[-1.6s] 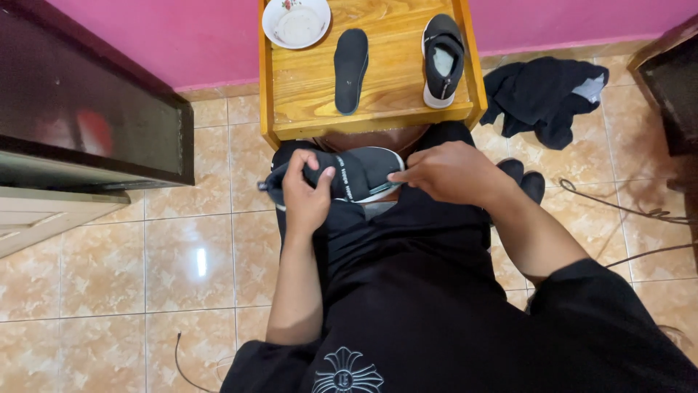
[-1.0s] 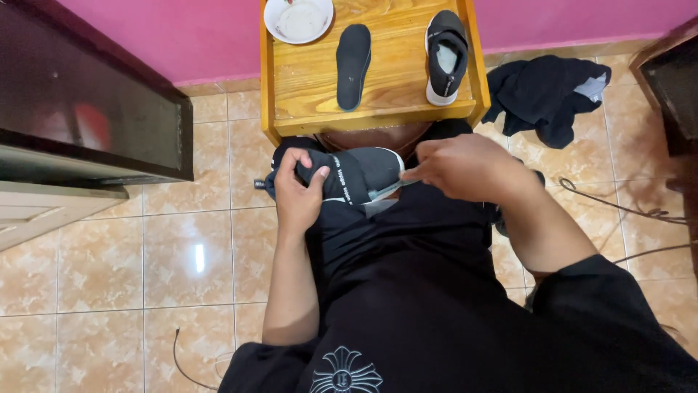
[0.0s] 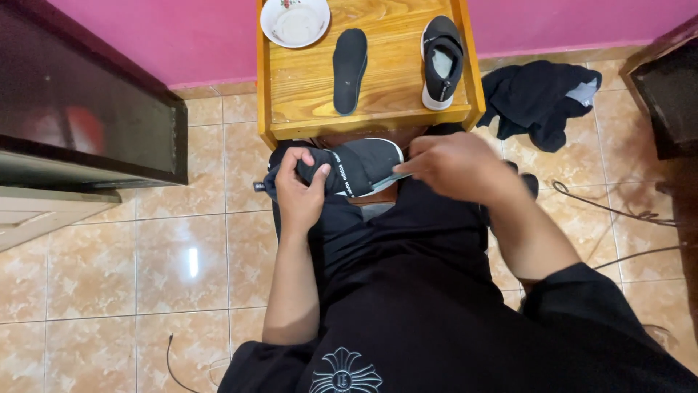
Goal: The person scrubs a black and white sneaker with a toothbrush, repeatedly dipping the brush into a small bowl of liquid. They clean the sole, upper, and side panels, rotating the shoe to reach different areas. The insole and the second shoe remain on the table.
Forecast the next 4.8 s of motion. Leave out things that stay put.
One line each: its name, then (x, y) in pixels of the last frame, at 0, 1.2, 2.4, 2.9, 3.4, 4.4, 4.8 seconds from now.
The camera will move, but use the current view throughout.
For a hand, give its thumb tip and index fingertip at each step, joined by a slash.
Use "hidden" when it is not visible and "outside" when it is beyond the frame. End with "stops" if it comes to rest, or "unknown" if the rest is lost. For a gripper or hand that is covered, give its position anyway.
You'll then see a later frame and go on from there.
black sneaker with white sole: (340, 170) (334, 150) (330, 150) (331, 156) (336, 157) (332, 162) (349, 160)
teal toothbrush: (395, 178) (420, 124) (429, 113) (412, 121) (416, 111) (403, 125) (423, 122)
left hand: (325, 164)/(310, 163) (318, 165)/(309, 178) (326, 182)/(305, 191) (339, 187)/(319, 196) (344, 191)/(328, 204) (340, 195)/(325, 200) (340, 184)/(320, 187)
right hand: (413, 178)/(407, 177) (444, 99)/(452, 94) (465, 80)/(469, 79) (441, 97)/(447, 95) (450, 79)/(457, 78) (428, 105)/(438, 105) (442, 104)/(457, 102)

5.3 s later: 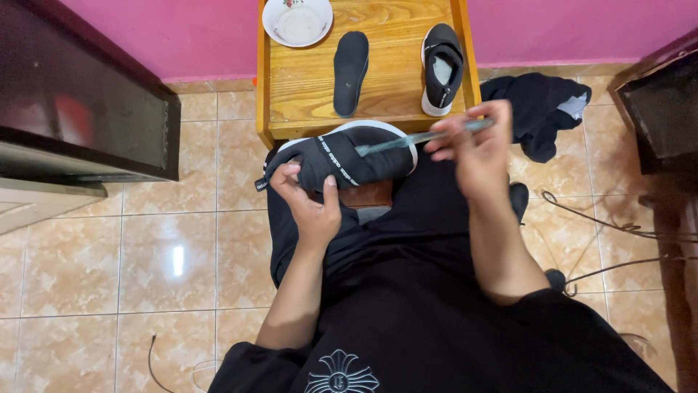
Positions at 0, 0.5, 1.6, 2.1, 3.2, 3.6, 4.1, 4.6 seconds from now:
black sneaker with white sole: (340, 158) (340, 155) (341, 152) (336, 156) (339, 159) (326, 158) (321, 158) (350, 158)
teal toothbrush: (421, 138) (409, 146) (421, 135) (407, 144) (414, 126) (474, 97) (444, 120) (402, 110)
left hand: (328, 177)/(296, 171) (323, 170)/(285, 159) (323, 171)/(287, 158) (320, 175)/(280, 159) (324, 173)/(285, 160) (302, 166)/(270, 160) (288, 168)/(264, 161) (322, 167)/(298, 148)
right hand: (455, 119)/(473, 111) (426, 127)/(448, 103) (454, 106)/(470, 94) (424, 130)/(439, 113) (446, 104)/(451, 104) (493, 121)/(504, 110) (415, 143)/(408, 152) (372, 147)/(387, 115)

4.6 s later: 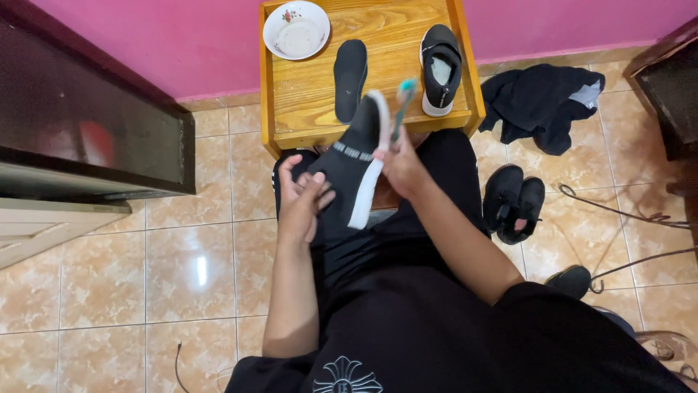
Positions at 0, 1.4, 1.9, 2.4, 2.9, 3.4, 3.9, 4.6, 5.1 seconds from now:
black sneaker with white sole: (351, 164) (286, 135) (295, 137) (296, 135) (299, 134) (321, 135) (326, 127) (347, 128) (356, 128)
teal toothbrush: (400, 114) (331, 36) (314, 25) (316, 37) (354, 91) (333, 135) (368, 127) (386, 116) (381, 135)
left hand: (323, 174)/(300, 157) (300, 171)/(282, 163) (298, 174)/(298, 161) (303, 174)/(294, 166) (278, 177)/(300, 166) (289, 173)/(321, 170) (294, 172)/(327, 167) (310, 175)/(344, 170) (323, 177)/(355, 170)
right hand: (372, 152)/(386, 120) (342, 49)/(344, 49) (329, 37)/(327, 35) (332, 53)/(331, 43) (364, 107)/(355, 110) (363, 141)/(341, 129) (404, 139)/(379, 128) (415, 138)/(400, 130) (416, 150)/(395, 135)

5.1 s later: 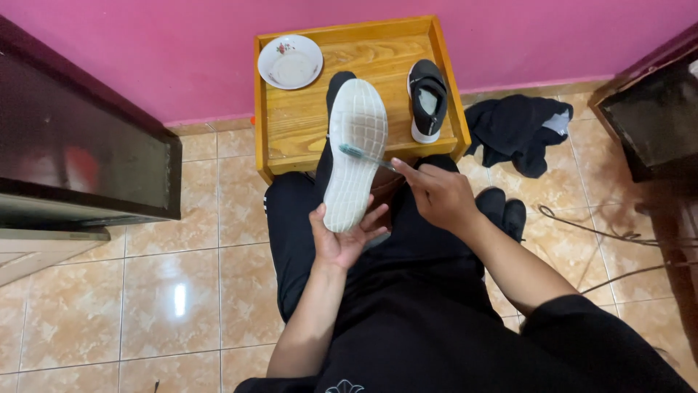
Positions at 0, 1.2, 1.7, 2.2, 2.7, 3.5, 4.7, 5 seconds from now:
black sneaker with white sole: (353, 155) (344, 152) (348, 153) (351, 153) (341, 153) stops
left hand: (322, 203)/(352, 195) (310, 206)/(344, 193) (313, 202)/(347, 194) (316, 201)/(349, 191) (308, 202)/(342, 191) (305, 203)/(338, 192) stops
right hand: (414, 177)/(393, 163) (416, 175)/(403, 166) (413, 186)/(396, 182) (412, 173)/(392, 159) (421, 178)/(401, 162) stops

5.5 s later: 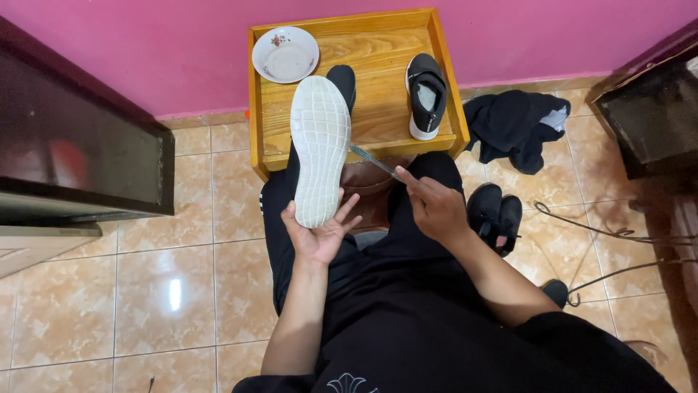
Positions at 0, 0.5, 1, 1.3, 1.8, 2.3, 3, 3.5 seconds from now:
black sneaker with white sole: (320, 151) (316, 152) (315, 148) (305, 147) (298, 145) (284, 144) (277, 146) (276, 145)
teal toothbrush: (386, 168) (373, 180) (365, 196) (362, 215) (362, 224) (359, 225) (361, 222) (363, 220)
left hand: (289, 201)/(323, 190) (292, 199)/(326, 189) (288, 200)/(325, 185) (284, 199)/(318, 185) (281, 198)/(315, 180) (276, 202)/(307, 174) (268, 206)/(305, 175) (271, 213)/(305, 172)
right hand: (413, 188)/(395, 170) (402, 197)/(383, 183) (400, 206)/(377, 196) (397, 218)/(374, 213) (397, 223)/(370, 221) (397, 230)/(372, 222) (401, 227)/(375, 217) (402, 225)/(381, 215)

